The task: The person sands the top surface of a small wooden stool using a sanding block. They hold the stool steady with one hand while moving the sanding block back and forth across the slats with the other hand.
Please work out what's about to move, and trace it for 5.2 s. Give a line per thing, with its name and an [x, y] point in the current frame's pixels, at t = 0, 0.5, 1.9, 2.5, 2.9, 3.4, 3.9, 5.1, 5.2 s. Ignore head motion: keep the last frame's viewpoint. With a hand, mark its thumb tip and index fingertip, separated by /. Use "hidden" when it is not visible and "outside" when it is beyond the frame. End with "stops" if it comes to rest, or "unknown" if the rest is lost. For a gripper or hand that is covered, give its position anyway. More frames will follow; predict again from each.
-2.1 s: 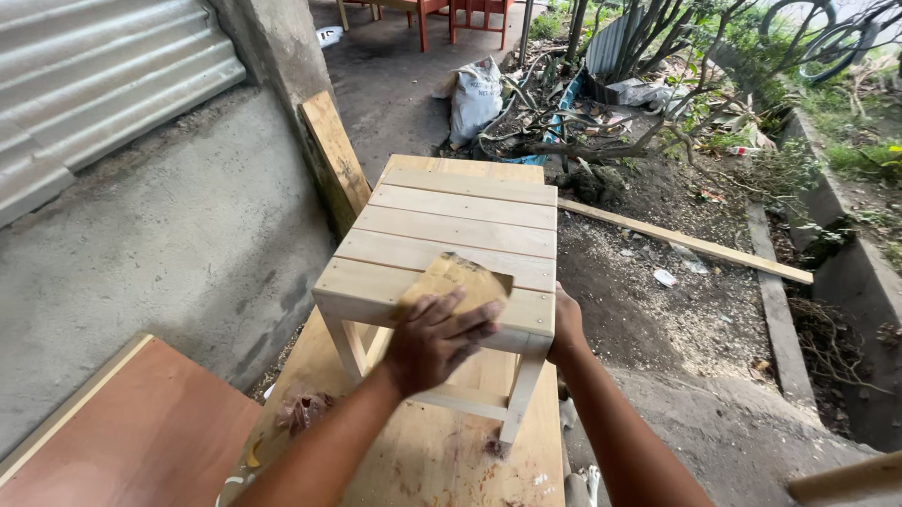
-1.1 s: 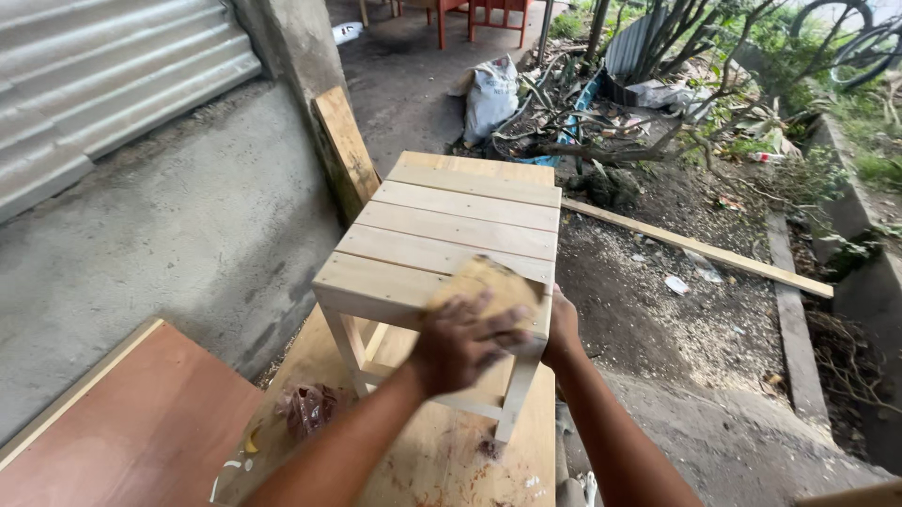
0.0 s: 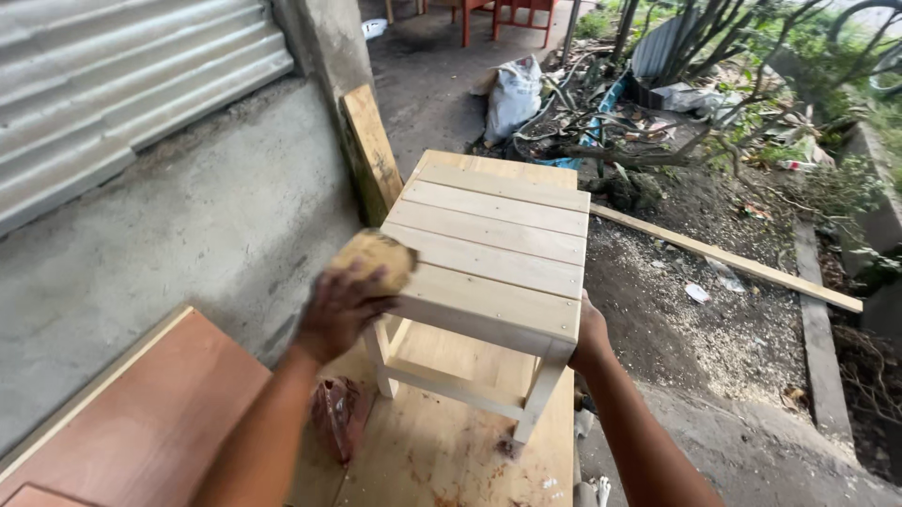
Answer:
tan sandpaper sheet: [374, 263] [528, 287] [547, 290] [559, 286] [469, 263] [495, 267] [494, 265] [416, 245] [389, 237]
left hand: [385, 317]/[402, 299] [524, 334]/[550, 332] [574, 342]/[586, 324] [593, 317]/[588, 307] [500, 275]/[499, 279] [534, 268]/[512, 287] [536, 268]/[512, 287] [434, 234]/[418, 257] [407, 226]/[391, 250]
right hand: [578, 291]/[557, 287] [607, 299]/[592, 293] [612, 301]/[596, 298] [615, 314]/[597, 301] [613, 311]/[597, 297] [610, 310]/[593, 298] [604, 310]/[589, 297] [610, 307]/[593, 293] [611, 304]/[593, 292]

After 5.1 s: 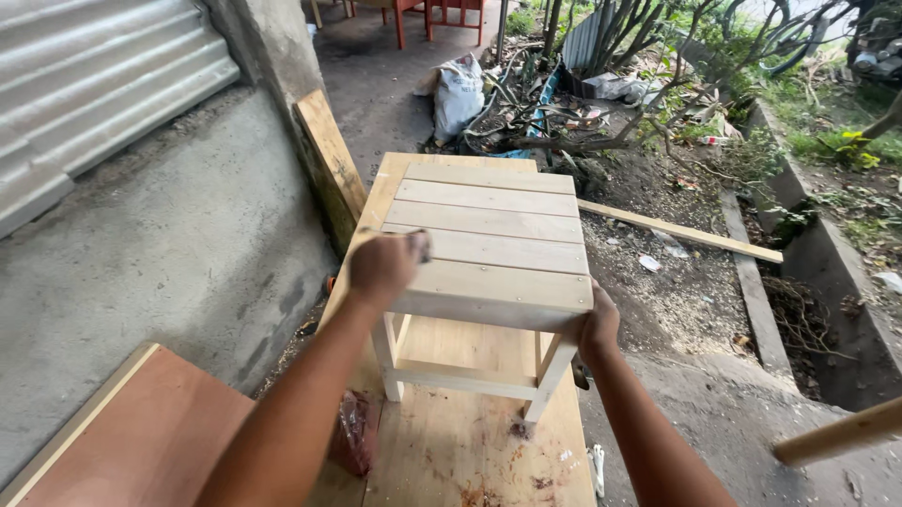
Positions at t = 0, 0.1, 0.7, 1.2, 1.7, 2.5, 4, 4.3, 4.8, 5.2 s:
tan sandpaper sheet: [402, 246] [372, 242] [417, 255] [369, 250] [361, 259] [356, 263] [506, 278] [495, 271] [439, 254] [416, 245]
left hand: [420, 234]/[404, 259] [390, 229]/[375, 255] [456, 276]/[434, 294] [412, 253]/[398, 266] [402, 252]/[391, 257] [395, 256]/[385, 279] [503, 299]/[492, 297] [351, 240]/[351, 245] [370, 271]/[380, 284] [371, 270]/[377, 275]
right hand: [594, 284]/[576, 274] [595, 282]/[575, 272] [600, 285]/[582, 279] [599, 279]/[579, 276] [504, 309]/[515, 255] [497, 328]/[511, 256] [506, 301]/[480, 258] [493, 285]/[473, 262] [427, 283]/[419, 276] [393, 278]/[374, 250]

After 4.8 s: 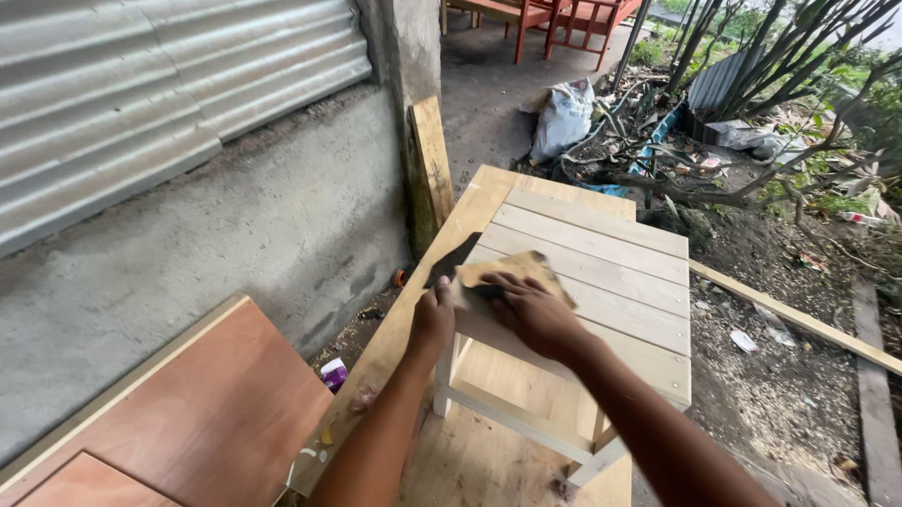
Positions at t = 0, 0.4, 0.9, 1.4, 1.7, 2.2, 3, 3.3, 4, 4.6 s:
tan sandpaper sheet: [516, 282] [495, 267] [534, 277] [558, 273] [555, 268] [551, 278] [502, 263] [516, 265] [500, 257] [507, 262]
left hand: [443, 280]/[449, 293] [444, 279]/[448, 284] [453, 279]/[461, 281] [453, 282]/[464, 277] [446, 281]/[452, 285] [443, 283]/[451, 287] [448, 287]/[457, 286] [450, 284]/[462, 280] [448, 284]/[458, 279] [448, 285]/[462, 288]
right hand: [497, 308]/[491, 298] [464, 294]/[453, 262] [495, 295]/[480, 276] [523, 303]/[504, 285] [532, 283]/[543, 278] [505, 302]/[506, 283] [465, 283]/[463, 276] [489, 295]/[482, 289] [477, 285]/[473, 281] [487, 293]/[483, 288]

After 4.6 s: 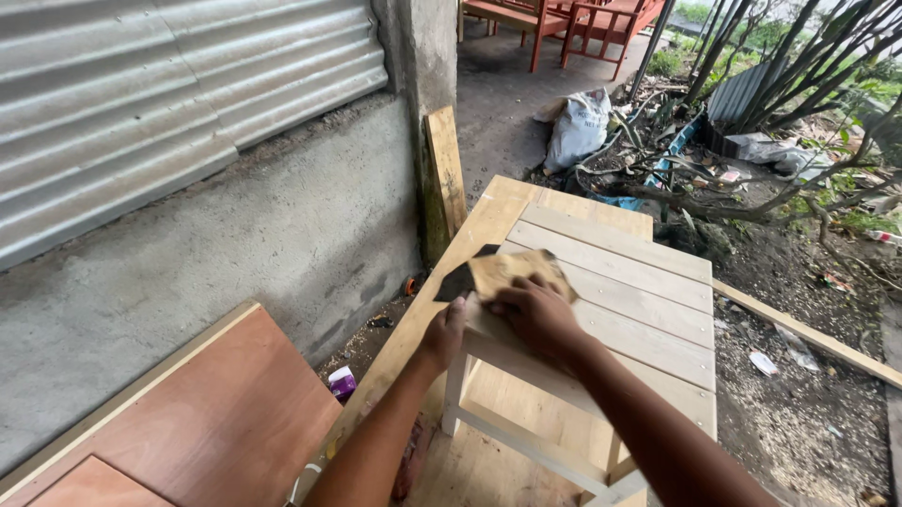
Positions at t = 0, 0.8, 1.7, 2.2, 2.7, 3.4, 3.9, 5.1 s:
tan sandpaper sheet: [520, 279] [537, 283] [529, 280] [520, 273] [520, 280] [552, 288] [576, 300] [611, 319]
left hand: [459, 299]/[472, 302] [467, 300]/[479, 299] [467, 302]/[479, 306] [466, 301]/[479, 300] [464, 303]/[477, 320] [469, 307]/[478, 303] [471, 304]/[484, 297] [468, 302]/[483, 291]
right hand: [499, 310]/[494, 305] [510, 313]/[504, 310] [504, 307]/[502, 303] [494, 302]/[491, 298] [497, 307]/[492, 304] [521, 318]/[517, 314] [543, 324]/[539, 321] [573, 344]/[566, 336]

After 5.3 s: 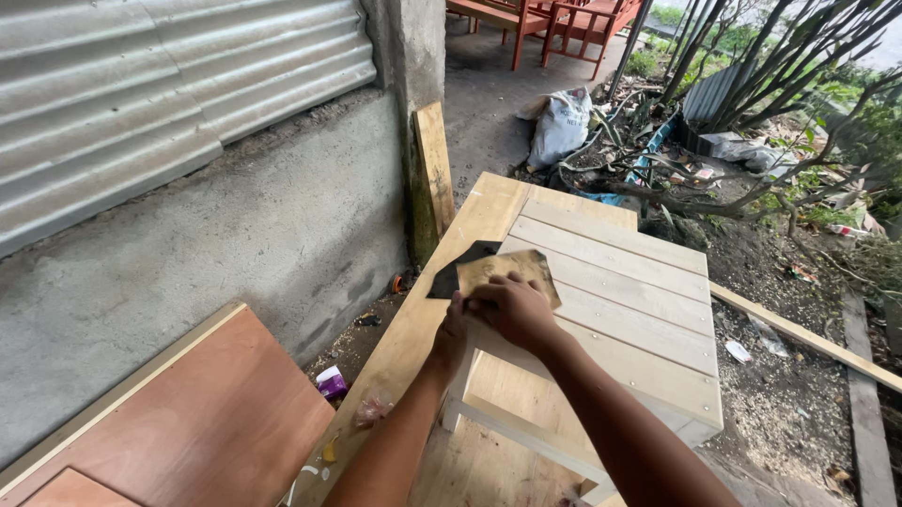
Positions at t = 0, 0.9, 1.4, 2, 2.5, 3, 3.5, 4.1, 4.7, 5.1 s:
tan sandpaper sheet: [507, 282] [534, 312] [546, 313] [697, 344] [606, 338] [461, 269] [452, 258] [494, 270] [581, 300] [440, 254]
left hand: [457, 298]/[468, 292] [458, 310]/[484, 304] [458, 309]/[482, 298] [459, 291]/[458, 282] [605, 381]/[607, 376] [498, 291]/[501, 290] [481, 284]/[488, 281] [514, 296]/[515, 300] [616, 343]/[617, 344] [459, 274]/[466, 277]
right hand: [476, 309]/[474, 302] [507, 357]/[498, 349] [525, 357]/[518, 348] [683, 380]/[669, 376] [627, 390]/[619, 376] [638, 370]/[666, 340] [624, 404]/[684, 345] [624, 402]/[691, 359] [626, 408]/[661, 364] [630, 409]/[641, 384]

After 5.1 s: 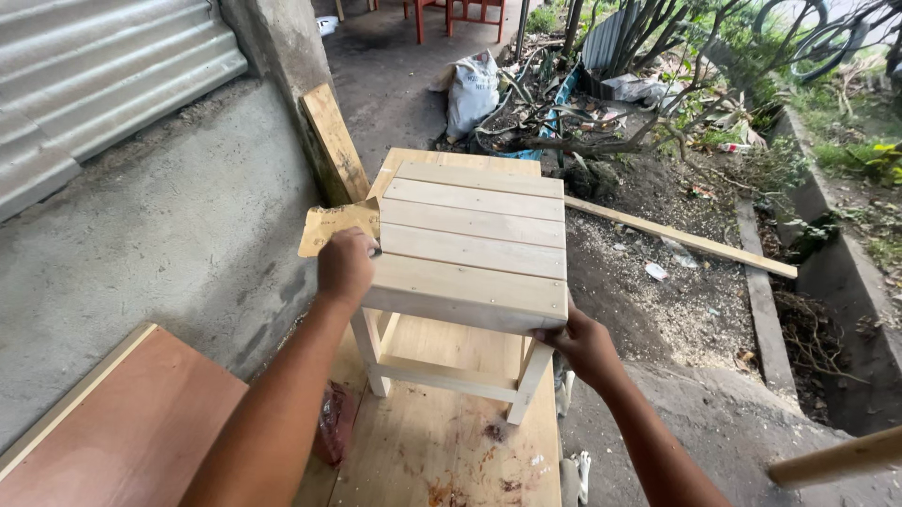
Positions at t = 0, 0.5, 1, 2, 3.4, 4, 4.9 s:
tan sandpaper sheet: [340, 231] [345, 237] [423, 244] [535, 257] [515, 279] [418, 260] [424, 253]
left hand: [363, 246]/[371, 247] [374, 249]/[381, 252] [457, 271]/[456, 270] [562, 295]/[567, 296] [540, 324]/[543, 328] [450, 298]/[458, 290] [455, 271]/[458, 272]
right hand: [539, 334]/[548, 310] [533, 336]/[540, 317] [536, 337]/[541, 320] [534, 345]/[544, 324] [545, 350]/[550, 335] [530, 334]/[564, 276] [535, 328]/[557, 276]

